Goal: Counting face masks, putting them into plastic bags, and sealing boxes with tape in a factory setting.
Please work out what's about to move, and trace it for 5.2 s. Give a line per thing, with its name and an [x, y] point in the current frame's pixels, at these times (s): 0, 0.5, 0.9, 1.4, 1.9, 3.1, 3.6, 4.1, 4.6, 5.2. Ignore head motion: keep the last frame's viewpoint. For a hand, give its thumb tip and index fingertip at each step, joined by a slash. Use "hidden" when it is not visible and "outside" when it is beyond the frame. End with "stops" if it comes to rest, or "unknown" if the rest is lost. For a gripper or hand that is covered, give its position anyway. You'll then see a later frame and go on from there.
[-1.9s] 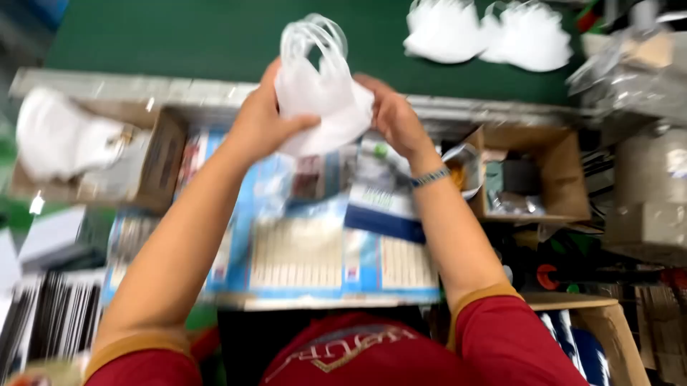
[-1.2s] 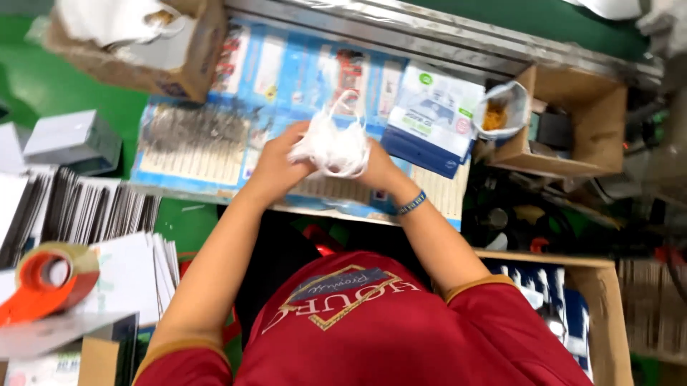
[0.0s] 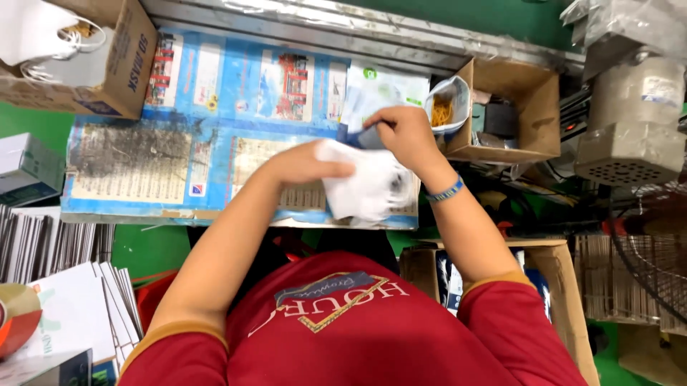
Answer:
stack of white face masks: [363, 184] [291, 148] hidden hidden hidden hidden hidden hidden hidden hidden
white and navy mask pouch: [381, 107] [347, 130] [303, 206] [335, 252] [326, 222] [332, 190] [254, 137] [221, 105] stops
stack of white face masks: outside outside outside outside outside outside outside outside outside [282, 187]
left hand: [348, 176]/[355, 170] [310, 151]/[314, 141] [327, 225]/[333, 194] [305, 225]/[301, 200] [309, 215]/[303, 204] [303, 190]/[291, 186] [223, 101]/[220, 94] outside outside [291, 188]/[276, 150]
right hand: [381, 127]/[368, 123] [310, 170]/[305, 130] [297, 270]/[281, 233] [329, 225]/[320, 217] [327, 203]/[321, 193] [354, 173]/[369, 173] [369, 64]/[370, 45] outside outside [309, 176]/[307, 148]

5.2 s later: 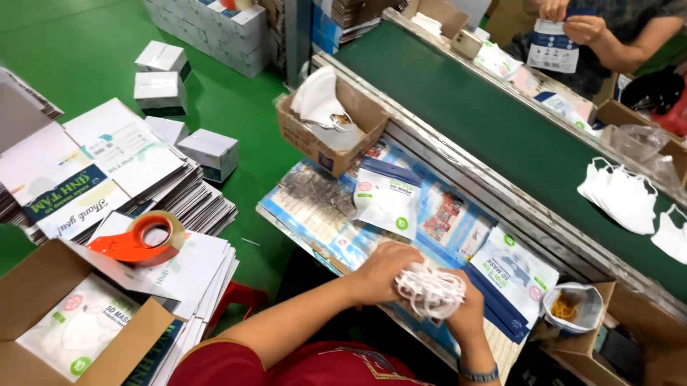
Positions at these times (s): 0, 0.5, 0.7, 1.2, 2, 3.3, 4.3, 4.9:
stack of white face masks: [432, 289] [444, 289] [455, 326] [489, 363] [468, 297] [436, 368] hidden hidden
white and navy mask pouch: [507, 279] [507, 279] [507, 279] [519, 291] [511, 293] [430, 362] [412, 308] [399, 201]
left hand: [413, 295]/[422, 260] [411, 297]/[415, 261] [418, 331]/[423, 321] [474, 351]/[481, 329] [456, 282]/[462, 273] [415, 370]/[417, 371] [401, 274]/[398, 272] [392, 233]/[401, 207]
right hand: [425, 295]/[435, 273] [414, 298]/[422, 288] [435, 346]/[439, 317] [508, 319]/[513, 316] [490, 288]/[484, 279] [431, 368]/[430, 352] [466, 288]/[461, 299] [420, 237]/[441, 218]

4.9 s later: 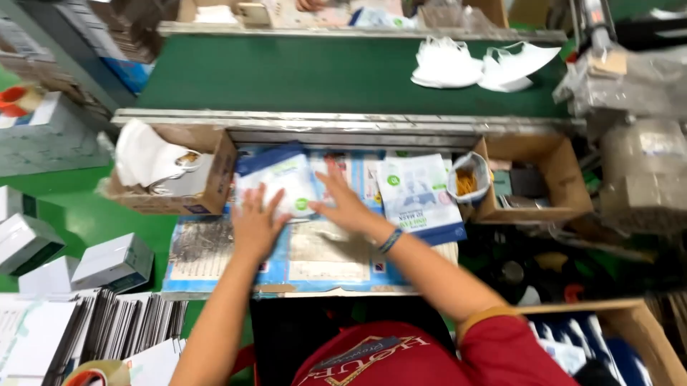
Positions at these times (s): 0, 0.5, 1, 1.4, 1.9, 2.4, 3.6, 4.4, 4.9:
stack of white face masks: [445, 66] [449, 51] [360, 71] [363, 76] [365, 103] [317, 241] [339, 275] [355, 311] [393, 313]
white and navy mask pouch: [419, 198] [419, 198] [419, 198] [419, 198] [419, 198] [419, 198] [419, 198] [419, 198] [406, 213]
left hand: [288, 218]/[280, 191] [289, 245]/[276, 228] [295, 227]/[282, 207] [345, 80]/[321, 81] [356, 120]/[335, 81] [323, 259]/[281, 204] [329, 280]/[323, 241] [348, 319]/[354, 284] [392, 300]/[392, 259]
right hand: [312, 205]/[321, 175] [444, 68]/[471, 61] [360, 95]/[378, 81] [364, 98]/[383, 83] [377, 123]/[372, 114] [324, 270]/[317, 244] [341, 275]/[337, 251] [415, 263]/[409, 247] [405, 254]/[402, 246]

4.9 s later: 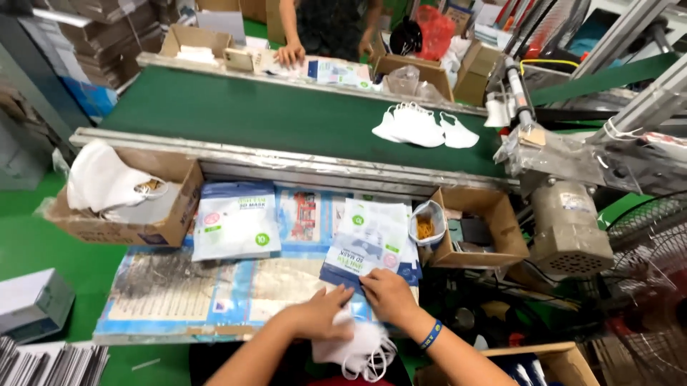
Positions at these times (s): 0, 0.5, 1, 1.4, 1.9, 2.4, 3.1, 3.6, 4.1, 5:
stack of white face masks: [352, 345] [359, 335] [355, 330] [308, 293] [311, 283] hidden hidden hidden hidden hidden
white and navy mask pouch: [365, 249] [362, 246] [355, 235] [360, 244] [314, 281] [351, 363] [336, 334] [338, 322] [335, 322] [229, 205]
left hand: [350, 335]/[350, 294] [355, 329]/[353, 302] [349, 324]/[344, 299] [309, 281]/[314, 268] [289, 310]/[298, 293] [322, 374]/[326, 363] [309, 336]/[305, 339] [309, 330]/[298, 333] [319, 328]/[311, 319] [267, 228]/[256, 201]
right hand: [364, 288]/[361, 280] [361, 281]/[357, 272] [356, 247]/[344, 242] [329, 274]/[325, 256] [302, 338]/[298, 317] [332, 357]/[327, 339] [351, 313]/[354, 315] [364, 305]/[360, 300] [347, 324]/[354, 323] [422, 345]/[354, 294]

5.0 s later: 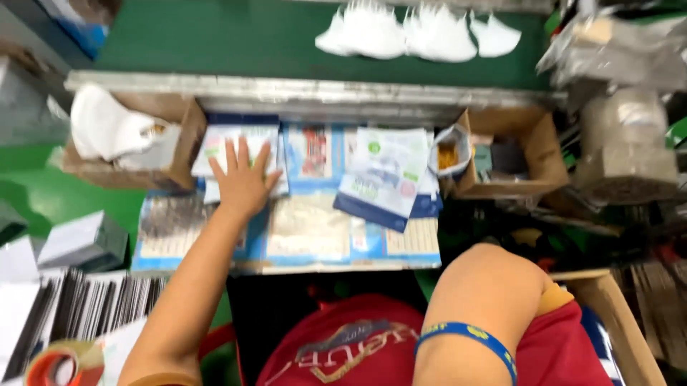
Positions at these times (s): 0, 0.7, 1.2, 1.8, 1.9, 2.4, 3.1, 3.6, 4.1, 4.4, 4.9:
stack of white face masks: [362, 32] [362, 32] [324, 47] [336, 46] [336, 48] [333, 217] [324, 208] [316, 210] [276, 247] [283, 257] [285, 282]
white and navy mask pouch: [382, 178] [382, 178] [382, 178] [382, 178] [382, 178] [373, 183] [272, 204] stops
left hand: [279, 173]/[266, 144] [274, 235]/[264, 212] [310, 146]/[305, 123] [339, 50]/[318, 29] [332, 54]/[315, 23] [323, 236]/[319, 191] [298, 251]/[276, 226] [305, 229]/[289, 169] [285, 266]/[267, 225] [289, 266]/[277, 233] [266, 299]/[270, 272]
right hand: [438, 319]/[364, 254] [357, 86]/[359, 62] [329, 75]/[349, 58] [360, 51]/[365, 44] [385, 51]/[371, 51] [340, 231]/[333, 218] [344, 212]/[342, 198] [345, 204]/[332, 202] [298, 277]/[284, 228] [291, 262]/[289, 242] [300, 269]/[288, 249]

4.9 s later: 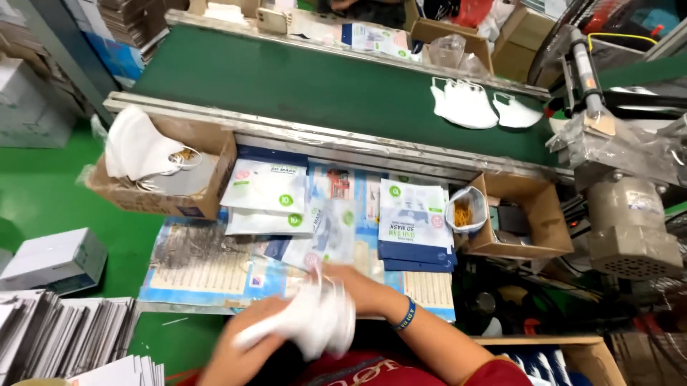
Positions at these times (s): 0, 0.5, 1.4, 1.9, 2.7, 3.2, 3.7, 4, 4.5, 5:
stack of white face masks: [309, 318] [324, 332] [312, 348] [333, 341] [274, 295] hidden hidden hidden hidden hidden
white and navy mask pouch: [320, 236] [329, 235] [338, 243] [334, 250] [345, 264] [351, 327] [342, 336] [337, 324] [355, 314] [314, 243]
left hand: [280, 336]/[286, 306] [307, 328]/[316, 293] [296, 341]/[305, 311] [314, 344]/[316, 332] [283, 285]/[285, 273] unknown
right hand: [316, 305]/[304, 283] [326, 277]/[322, 263] [327, 291]/[316, 279] [330, 262]/[318, 252] [304, 299]/[299, 269] [322, 314]/[326, 311] [343, 332]/[334, 317] [349, 310]/[345, 305] [361, 306]/[354, 301] [352, 192]/[354, 205]

